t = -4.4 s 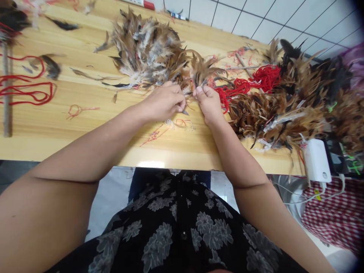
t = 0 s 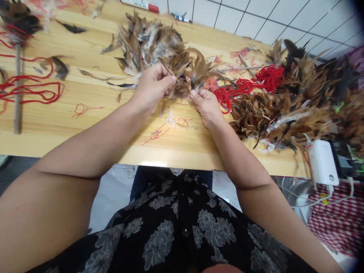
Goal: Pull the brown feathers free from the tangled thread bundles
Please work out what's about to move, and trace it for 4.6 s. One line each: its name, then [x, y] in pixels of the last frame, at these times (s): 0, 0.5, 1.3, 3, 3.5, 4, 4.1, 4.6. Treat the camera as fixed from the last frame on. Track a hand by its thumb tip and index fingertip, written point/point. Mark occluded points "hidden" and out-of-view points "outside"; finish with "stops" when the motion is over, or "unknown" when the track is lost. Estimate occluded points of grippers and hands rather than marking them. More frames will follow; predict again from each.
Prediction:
bunch of brown feathers: [198, 74] [194, 74] [203, 72] [189, 78] [182, 77] [177, 69] stops
left hand: [183, 69]/[165, 79] [190, 90]/[180, 91] [181, 86]/[178, 81] [191, 94]/[181, 88] [197, 92]/[182, 99] [189, 78]/[176, 92] [191, 80]/[176, 92] [193, 81]/[176, 89]
right hand: [177, 82]/[190, 96] [176, 85]/[186, 97] [180, 80]/[192, 96] [173, 92]/[184, 104] [168, 97]/[184, 107] [167, 95]/[183, 104] [167, 95]/[183, 104] [167, 91]/[183, 102]

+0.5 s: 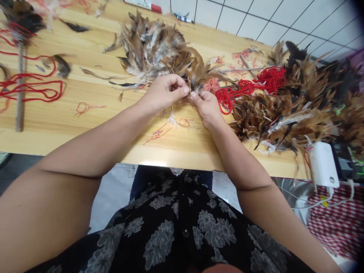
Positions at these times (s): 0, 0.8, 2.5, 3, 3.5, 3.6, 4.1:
bunch of brown feathers: [196, 74] [205, 73] [191, 78] [184, 77] [180, 69] stops
left hand: [192, 90]/[182, 92] [182, 86]/[180, 82] [192, 95]/[183, 88] [199, 92]/[184, 99] [191, 79]/[177, 92] [193, 80]/[178, 92] [195, 81]/[178, 90]
right hand: [178, 85]/[187, 97] [182, 81]/[193, 97] [175, 92]/[185, 104] [170, 97]/[185, 108] [169, 95]/[185, 104] [169, 95]/[185, 104] [168, 91]/[185, 102]

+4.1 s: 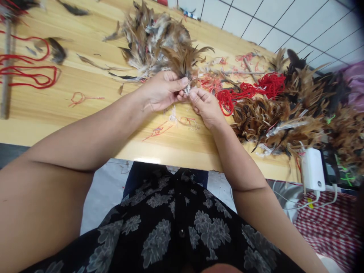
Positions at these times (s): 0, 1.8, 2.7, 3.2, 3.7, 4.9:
bunch of brown feathers: [184, 64] [209, 69] [197, 74] [218, 67] [214, 68] [195, 75]
left hand: [199, 80]/[181, 87] [183, 94]/[176, 91] [192, 92]/[185, 90] [186, 82]/[182, 81] [189, 89]/[184, 92] [189, 89]/[186, 90]
right hand: [172, 88]/[187, 100] [192, 79]/[194, 95] [179, 87]/[187, 100] [197, 77]/[197, 90] [193, 79]/[195, 92] [177, 90]/[190, 101]

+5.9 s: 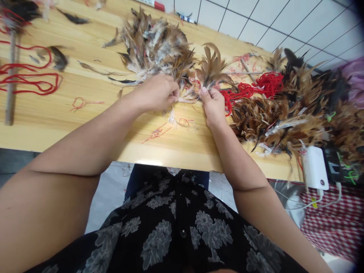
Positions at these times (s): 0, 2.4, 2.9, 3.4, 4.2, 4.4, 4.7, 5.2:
bunch of brown feathers: [212, 70] hidden [221, 65] [210, 69] [195, 73] [195, 74] [195, 74] [192, 74]
left hand: [172, 99]/[174, 101] [178, 95]/[177, 95] [182, 97]/[179, 97] [186, 89]/[181, 86] [195, 93]/[183, 88] [192, 95]/[184, 91] [193, 92]/[183, 88] [196, 95]/[184, 94]

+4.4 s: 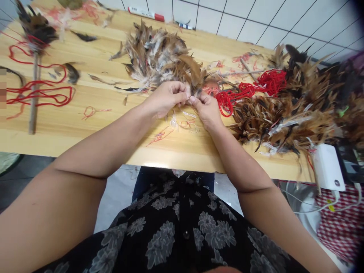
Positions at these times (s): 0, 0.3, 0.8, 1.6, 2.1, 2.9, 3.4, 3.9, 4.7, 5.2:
bunch of brown feathers: [195, 77] [194, 78] [191, 78] [180, 70] [181, 73] [183, 80] [218, 68] [212, 71] [193, 79] [192, 79]
left hand: [193, 98]/[184, 95] [193, 95]/[183, 92] [196, 98]/[184, 97] [192, 84]/[182, 90] [194, 86]/[183, 94] [199, 99]/[183, 102] [181, 93]/[177, 90] [185, 100]/[182, 99] [190, 100]/[185, 93] [197, 100]/[185, 98]
right hand: [179, 94]/[188, 102] [177, 93]/[186, 103] [175, 94]/[188, 107] [175, 97]/[185, 105] [173, 95]/[185, 105] [175, 95]/[188, 106] [202, 77]/[201, 94] [197, 83]/[195, 95] [179, 90]/[193, 106] [176, 94]/[191, 108]

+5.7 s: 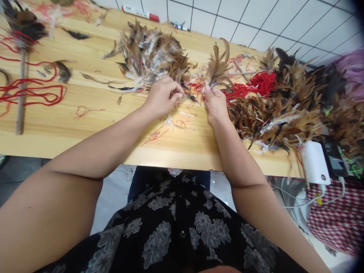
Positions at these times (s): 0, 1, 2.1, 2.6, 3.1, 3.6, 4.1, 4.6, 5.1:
bunch of brown feathers: [191, 78] [197, 77] [208, 71] [203, 72] [207, 72] [206, 73] [195, 76] stops
thin dark feather: hidden hidden hidden hidden [171, 65] [186, 87] [183, 81] hidden hidden
left hand: [182, 97]/[180, 95] [178, 92]/[177, 92] [194, 96]/[187, 98] [191, 96]/[186, 92] [189, 68]/[173, 73] [193, 99]/[188, 93] [189, 91]/[184, 86] [192, 91]/[183, 85] [191, 91]/[182, 91]

